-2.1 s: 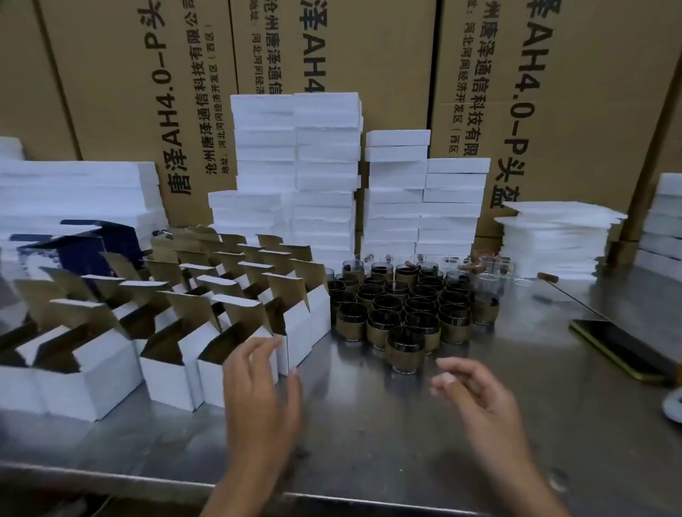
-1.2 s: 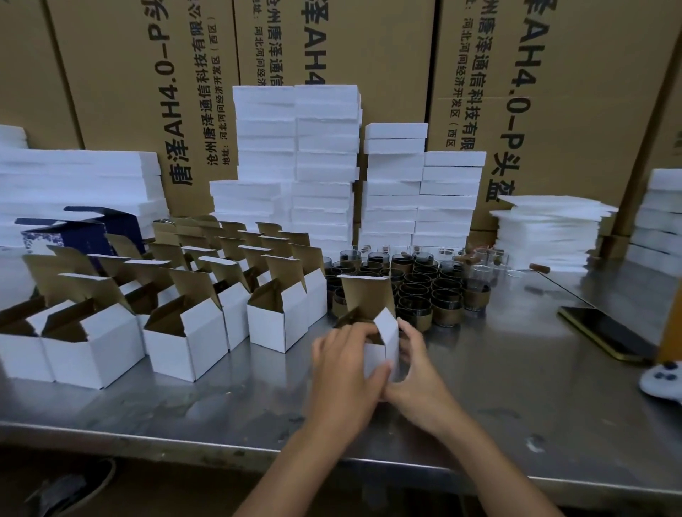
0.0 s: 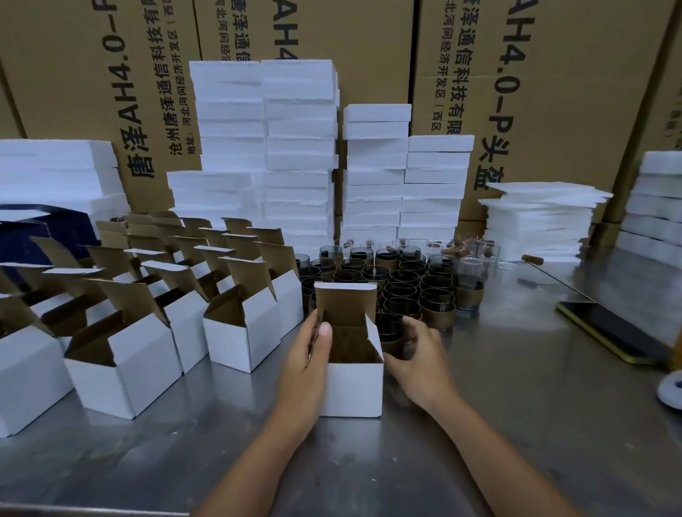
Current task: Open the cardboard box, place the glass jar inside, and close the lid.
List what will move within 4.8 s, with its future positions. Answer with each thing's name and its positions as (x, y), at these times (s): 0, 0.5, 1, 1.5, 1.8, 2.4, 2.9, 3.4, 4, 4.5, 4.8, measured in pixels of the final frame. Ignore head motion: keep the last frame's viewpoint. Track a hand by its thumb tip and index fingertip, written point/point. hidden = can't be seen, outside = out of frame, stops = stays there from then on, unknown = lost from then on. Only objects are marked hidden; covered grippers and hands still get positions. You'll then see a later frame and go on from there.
small white cardboard box: (348, 368) (346, 368) (349, 357) (344, 340) stops
dark glass jar with brown sleeve: (390, 334) (392, 336) (432, 336) (408, 369) (398, 371) (410, 355) (398, 367) stops
left hand: (324, 325)/(324, 298) (324, 322)/(320, 301) (333, 324)/(314, 297) (379, 356)/(391, 347) (374, 359)/(390, 351) (366, 354)/(385, 336) (367, 354)/(393, 356) (367, 347)/(382, 336) (389, 369)/(384, 331) (362, 350)/(385, 334) (364, 351)/(382, 328)
right hand: (374, 348)/(398, 315) (374, 347)/(400, 320) (426, 335)/(424, 320) (406, 369)/(398, 338) (402, 364)/(398, 334) (422, 346)/(398, 347) (387, 366)/(408, 335) (367, 388)/(410, 334) (367, 389)/(408, 333) (416, 354)/(396, 343) (407, 361)/(396, 340)

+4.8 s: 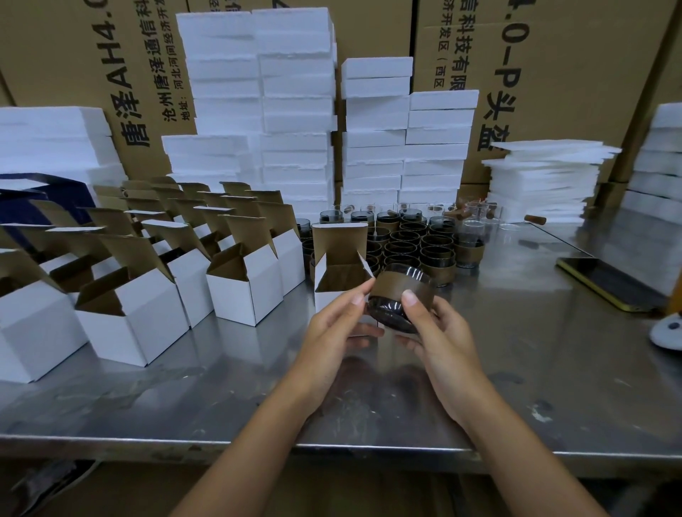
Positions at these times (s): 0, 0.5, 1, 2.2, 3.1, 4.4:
small white cardboard box: (341, 280) (341, 280) (356, 305) (375, 317) (380, 318) (376, 324)
dark glass jar with brown sleeve: (399, 297) (392, 300) (390, 280) (377, 274) hidden hidden
left hand: (363, 294)/(381, 275) (336, 287)/(340, 271) (352, 298)/(357, 293) (372, 309)/(372, 306) (351, 294)/(367, 297) (353, 297)/(362, 282)
right hand: (405, 301)/(395, 288) (371, 330)/(403, 277) (371, 309)/(408, 258) (372, 299)/(379, 291) (402, 294)/(409, 261) (394, 300)/(383, 307)

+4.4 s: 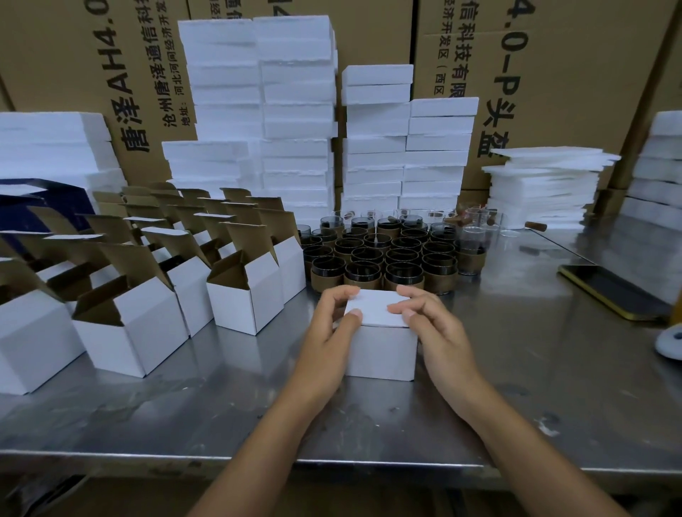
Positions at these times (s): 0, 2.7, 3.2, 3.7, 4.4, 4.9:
small white cardboard box: (380, 335) (510, 232) stops
small white cardboard box: (245, 291) (245, 291) (244, 288) (351, 207) (371, 291) (374, 288)
dark glass jar with brown sleeve: (404, 277) (404, 277) (404, 277) (404, 277) (404, 277) (429, 296)
right hand: (398, 310)/(387, 317) (280, 251)/(276, 220) (232, 287)/(251, 252) (374, 202)/(387, 181) (418, 288)/(416, 256) (407, 299)/(436, 294)

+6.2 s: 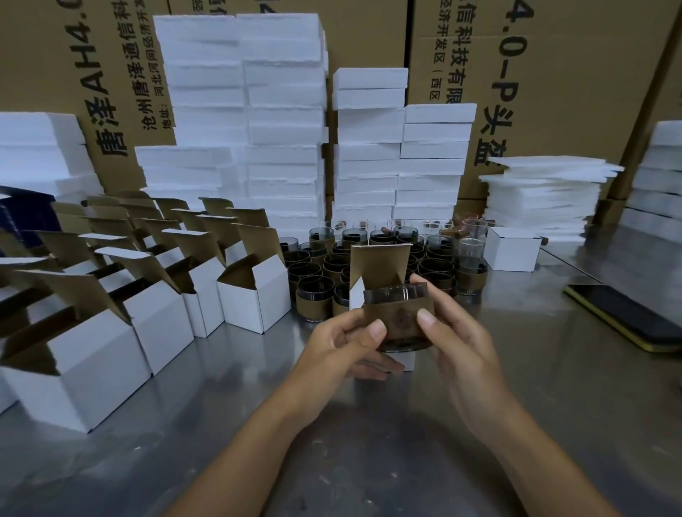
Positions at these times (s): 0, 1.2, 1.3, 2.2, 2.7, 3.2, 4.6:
small white cardboard box: (375, 279) (375, 279) (375, 279) (375, 279) (375, 279) (375, 279) (396, 356)
dark glass jar with brown sleeve: (397, 317) (407, 311) (406, 315) (397, 304) (408, 314) (425, 307) (408, 292)
left hand: (391, 327)/(396, 311) (385, 321)/(400, 318) (385, 317)/(410, 323) (396, 339)/(381, 273) (371, 314)/(393, 303) (381, 325)/(400, 306) (388, 336)/(398, 327)
right hand: (421, 319)/(405, 280) (401, 329)/(426, 287) (380, 335)/(424, 284) (379, 341)/(422, 269) (401, 330)/(422, 287) (440, 287)/(407, 298) (395, 318)/(428, 261)

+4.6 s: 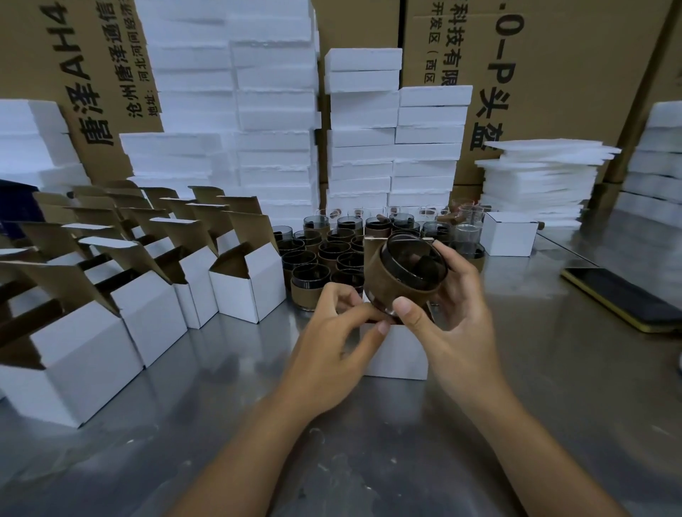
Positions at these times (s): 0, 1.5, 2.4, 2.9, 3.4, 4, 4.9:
small white cardboard box: (394, 341) (393, 340) (394, 337) (393, 339) (390, 340) (390, 336) (531, 313)
dark glass jar with brown sleeve: (405, 276) (393, 309) hidden hidden hidden hidden hidden
left hand: (385, 321)/(395, 313) (396, 332)/(374, 330) (376, 307)/(354, 263) (352, 283)/(376, 290) (373, 315)/(367, 299) (363, 312)/(363, 287) (375, 314)/(379, 307)
right hand: (392, 303)/(426, 244) (399, 311)/(397, 318) (407, 310)/(416, 264) (431, 274)/(404, 290) (386, 312)/(389, 295) (411, 300)/(400, 289) (514, 311)/(532, 271)

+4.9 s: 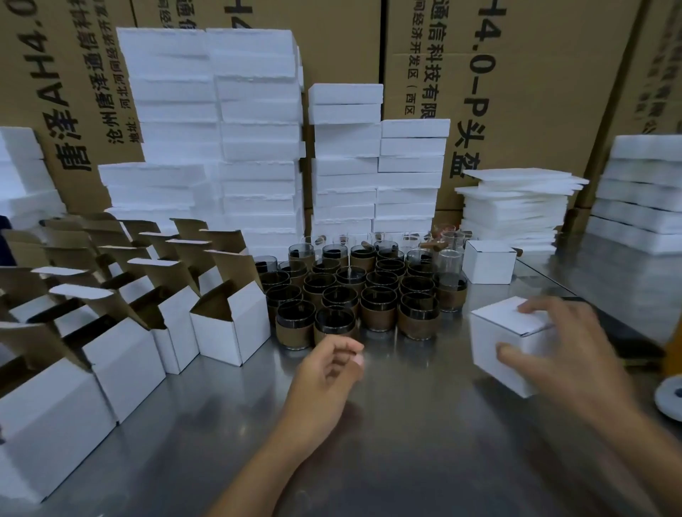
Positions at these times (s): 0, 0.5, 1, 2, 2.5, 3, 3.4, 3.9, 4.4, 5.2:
small white cardboard box: (514, 343) (503, 297) (490, 286) (459, 261) stops
small white cardboard box: (231, 320) (231, 320) (231, 320) (231, 320) (231, 320) (225, 319) (286, 307) (368, 344) (384, 344) (386, 340)
dark glass jar with brown sleeve: (336, 325) (336, 325) (336, 325) (336, 325) (336, 325) (336, 325) (336, 325) (336, 325) (336, 325) (312, 348)
left hand: (362, 357)/(365, 349) (361, 362)/(361, 367) unknown
right hand: (497, 350)/(513, 310) (482, 282)/(515, 259) unknown

